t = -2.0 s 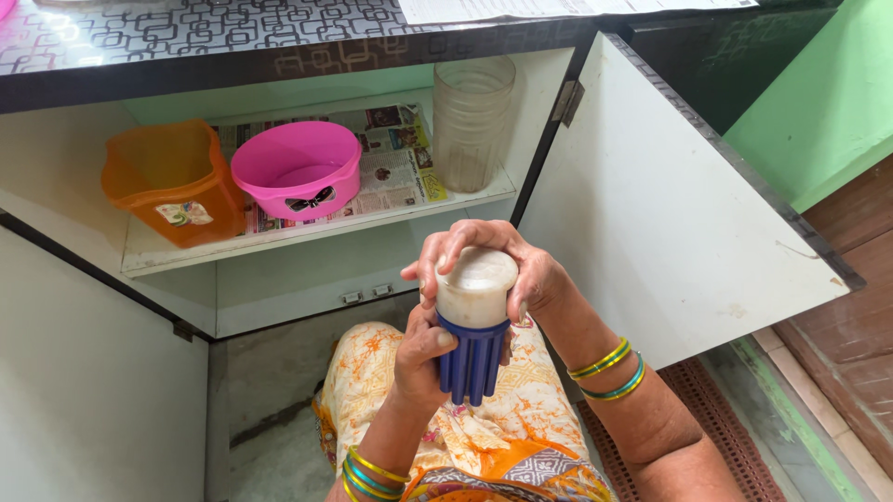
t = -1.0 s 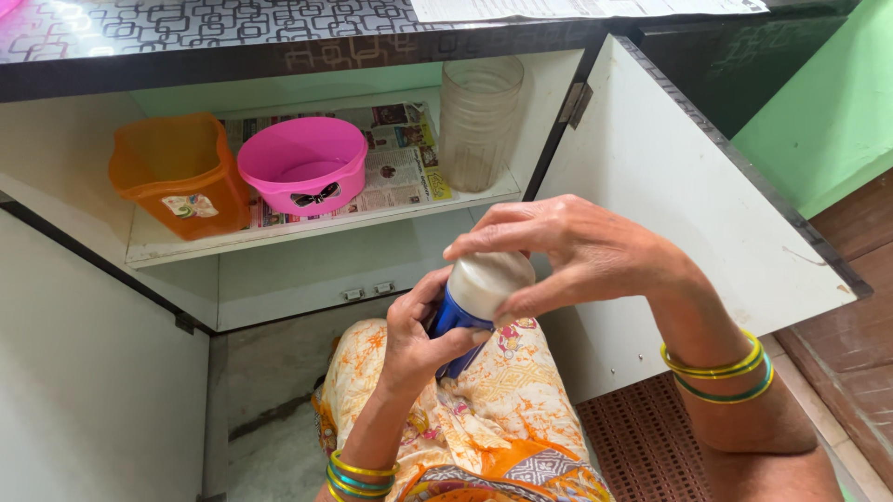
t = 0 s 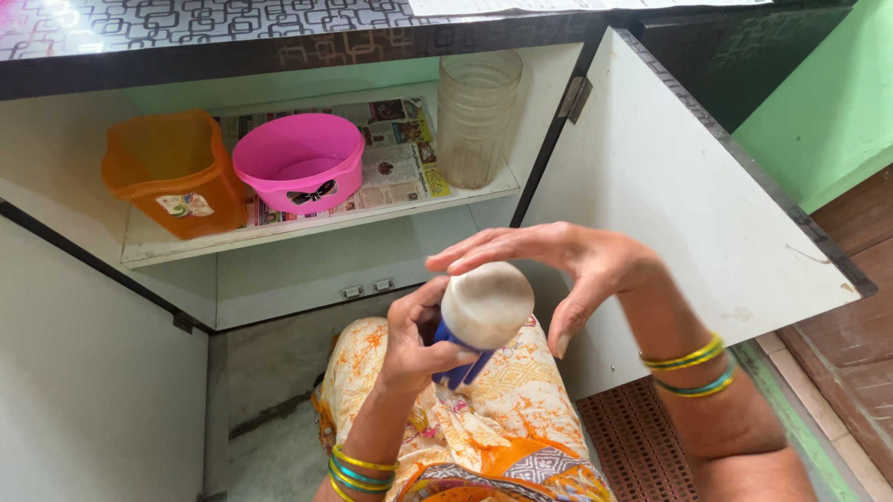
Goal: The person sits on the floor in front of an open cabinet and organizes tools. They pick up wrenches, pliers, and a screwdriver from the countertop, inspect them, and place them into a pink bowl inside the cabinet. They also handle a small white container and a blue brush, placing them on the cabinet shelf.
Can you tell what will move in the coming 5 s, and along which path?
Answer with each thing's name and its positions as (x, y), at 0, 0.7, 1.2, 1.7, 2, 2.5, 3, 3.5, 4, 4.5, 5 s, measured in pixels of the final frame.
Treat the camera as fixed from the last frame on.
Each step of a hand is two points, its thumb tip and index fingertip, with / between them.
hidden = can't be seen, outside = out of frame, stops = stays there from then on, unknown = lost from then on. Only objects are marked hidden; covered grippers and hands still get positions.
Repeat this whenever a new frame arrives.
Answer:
blue ribbed container with white cap: (479, 318) (467, 287) (470, 304) (495, 352) (493, 331) (479, 287) (468, 264) (445, 241) (418, 182) (404, 154) (403, 160)
left hand: (471, 354)/(477, 286) (478, 318)/(443, 267) (472, 337)/(462, 276) (469, 378)/(488, 307) (492, 364)/(481, 295) (481, 324)/(460, 263) (464, 293)/(452, 242) (430, 269)/(427, 223) (406, 208)/(400, 173) (394, 177)/(388, 150) (397, 188)/(388, 157)
right hand: (564, 360)/(452, 271) (481, 317)/(446, 234) (549, 317)/(475, 209) (561, 385)/(467, 318) (518, 373)/(468, 296) (486, 335)/(478, 229) (473, 298)/(474, 229) (453, 269)/(449, 216) (419, 207)/(421, 162) (404, 176)/(407, 138) (402, 182)/(405, 145)

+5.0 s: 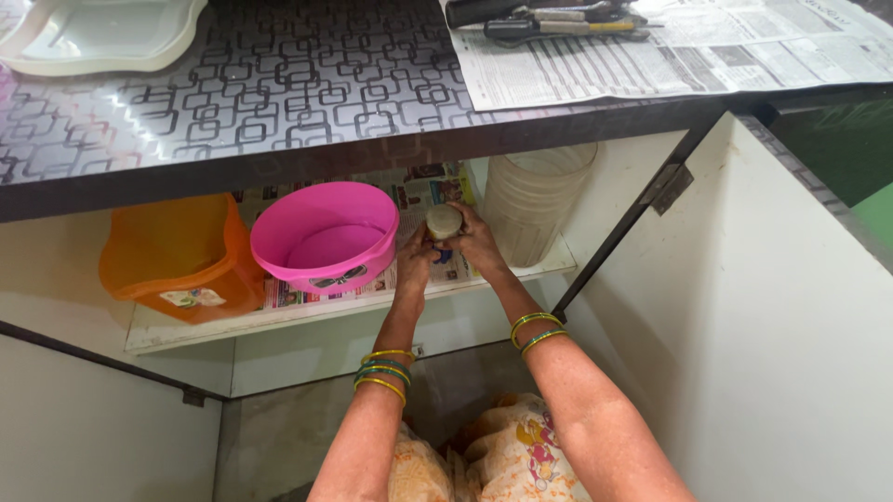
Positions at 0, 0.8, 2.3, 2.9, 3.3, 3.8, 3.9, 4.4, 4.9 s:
screwdriver with black handle and yellow shaft: (562, 28) (562, 28) (562, 28) (562, 28) (562, 28) (543, 38) (541, 40) (576, 96) (580, 94)
left hand: (435, 258)/(426, 220) (443, 263)/(430, 237) (512, 122)/(513, 87) (479, 58)/(471, 34) (488, 63)/(477, 38) (486, 59)/(474, 37) (484, 59)/(473, 37) (501, 53)/(484, 37) (542, 109)/(533, 92)
right hand: (440, 247)/(444, 205) (482, 242)/(470, 228) (575, 93)/(564, 56) outside (531, 19)/(520, 5) (552, 52)/(548, 32) (563, 49)/(549, 25) (564, 22)/(562, 24) (559, 25)/(555, 24)

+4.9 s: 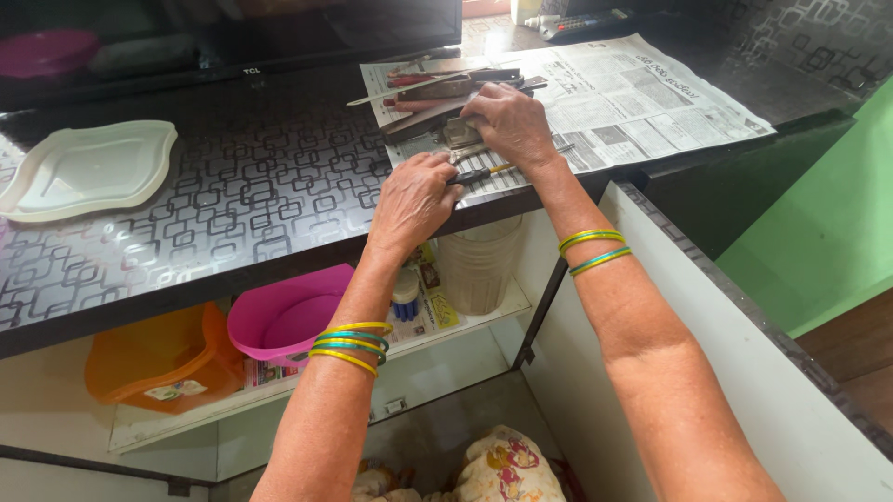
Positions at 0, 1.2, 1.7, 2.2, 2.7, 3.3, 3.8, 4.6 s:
small silver wrench: (470, 151) (470, 151) (479, 152) (479, 152) (459, 144) (463, 118) (411, 215) (308, 455)
small metal hinge: hidden (558, 128) hidden hidden hidden hidden (566, 148) (566, 148)
left hand: (463, 189)/(455, 174) (447, 191)/(452, 172) (454, 189)/(452, 171) (455, 191)/(451, 176) (448, 187)/(437, 177) (437, 161)/(421, 123) (374, 188)/(369, 167) (268, 393)/(272, 387)
right hand: (471, 116)/(468, 116) (571, 120)/(560, 113) (507, 150)/(499, 141) (518, 147)/(504, 137) (499, 140)/(489, 129) (492, 121)/(490, 111) (447, 156)/(441, 143) (399, 336)/(388, 317)

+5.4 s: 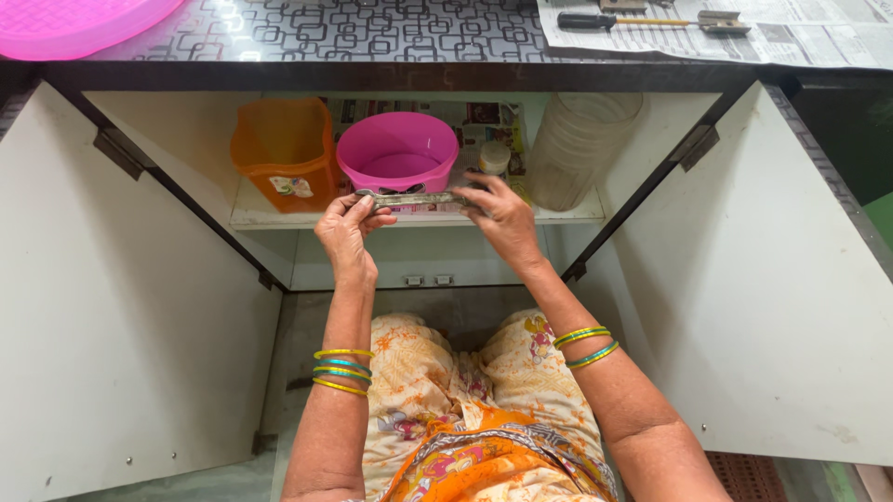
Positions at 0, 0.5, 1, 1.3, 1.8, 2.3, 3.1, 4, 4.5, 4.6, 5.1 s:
small silver wrench: (413, 199) (399, 178) (404, 144) (403, 152) (402, 164) (416, 203) (419, 211) (436, 197) (436, 197) (436, 197) hidden
pink bowl with bow sticker: (398, 156) (398, 156) (398, 156) (395, 154) (400, 165) (400, 162) (404, 169) stops
left hand: (365, 196)/(366, 195) (372, 181)/(373, 180) (392, 194)/(387, 171) (394, 195)/(398, 188) (402, 206)/(402, 208) (399, 216)/(403, 201) (404, 226)/(406, 208) (413, 222)/(405, 201) (407, 197)/(413, 184) (408, 194)/(419, 179) (413, 189)/(446, 158)
right hand: (464, 214)/(457, 190) (438, 181)/(430, 174) (437, 156)/(431, 147) (435, 163)/(430, 155) (433, 174)/(428, 167) (426, 196)/(425, 199) (427, 205)/(422, 207) (484, 180)/(459, 175) (518, 190)/(476, 176) (527, 191)/(480, 173) (586, 193)/(523, 159)

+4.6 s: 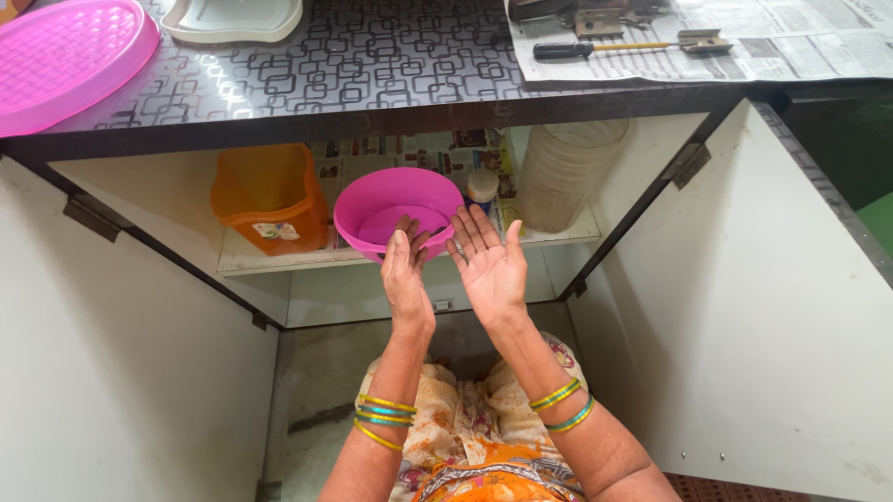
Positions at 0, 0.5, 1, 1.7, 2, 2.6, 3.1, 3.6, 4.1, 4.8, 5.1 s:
left hand: (398, 233)/(409, 215) (401, 238)/(434, 199) (442, 207)/(479, 161) (558, 40)/(565, 19) outside (531, 11)/(539, 5) outside outside/(560, 1) outside (577, 60)/(587, 41) (579, 21)/outside
right hand: (519, 222)/(471, 205) (579, 227)/(512, 195) (651, 218)/(579, 165) (633, 38)/(633, 3) outside outside outside (655, 32)/(645, 25) (664, 4)/outside outside outside

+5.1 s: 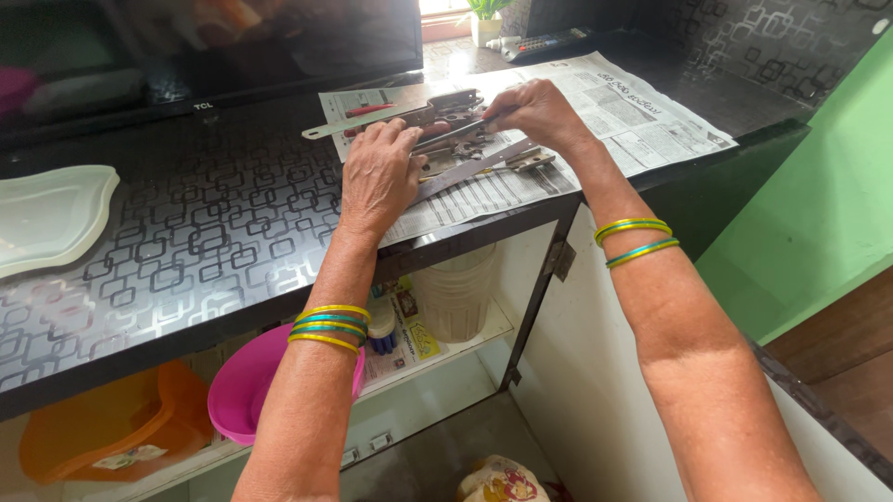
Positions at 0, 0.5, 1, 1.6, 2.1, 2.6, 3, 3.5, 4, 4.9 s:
long dark wrench: hidden hidden (477, 129) (478, 131) (475, 132) (477, 99) (515, 83) (548, 79) (458, 161) (299, 377)
long dark tool with black handle: (440, 138) (438, 176) stops
metal blade with hole and reddish handle: (412, 117) (412, 117) (403, 128) (420, 112) (429, 108) (438, 110) (446, 108) (429, 116) (429, 116) hidden
left hand: (422, 162)/(416, 134) (416, 176)/(414, 176) (411, 162)/(400, 163) (441, 198)/(441, 179) (436, 197)/(437, 173) (439, 194)/(433, 165) (441, 192)/(430, 166) (443, 174)/(424, 139) (392, 209)/(384, 182) (257, 417)/(242, 402)
right hand: (489, 129)/(483, 119) (495, 125)/(485, 109) (502, 140)/(487, 116) (505, 133)/(490, 117) (502, 132)/(480, 113) (504, 86)/(498, 82) (556, 55)/(551, 52) (608, 52)/(599, 41) (535, 140)/(526, 124) (356, 347)/(350, 338)

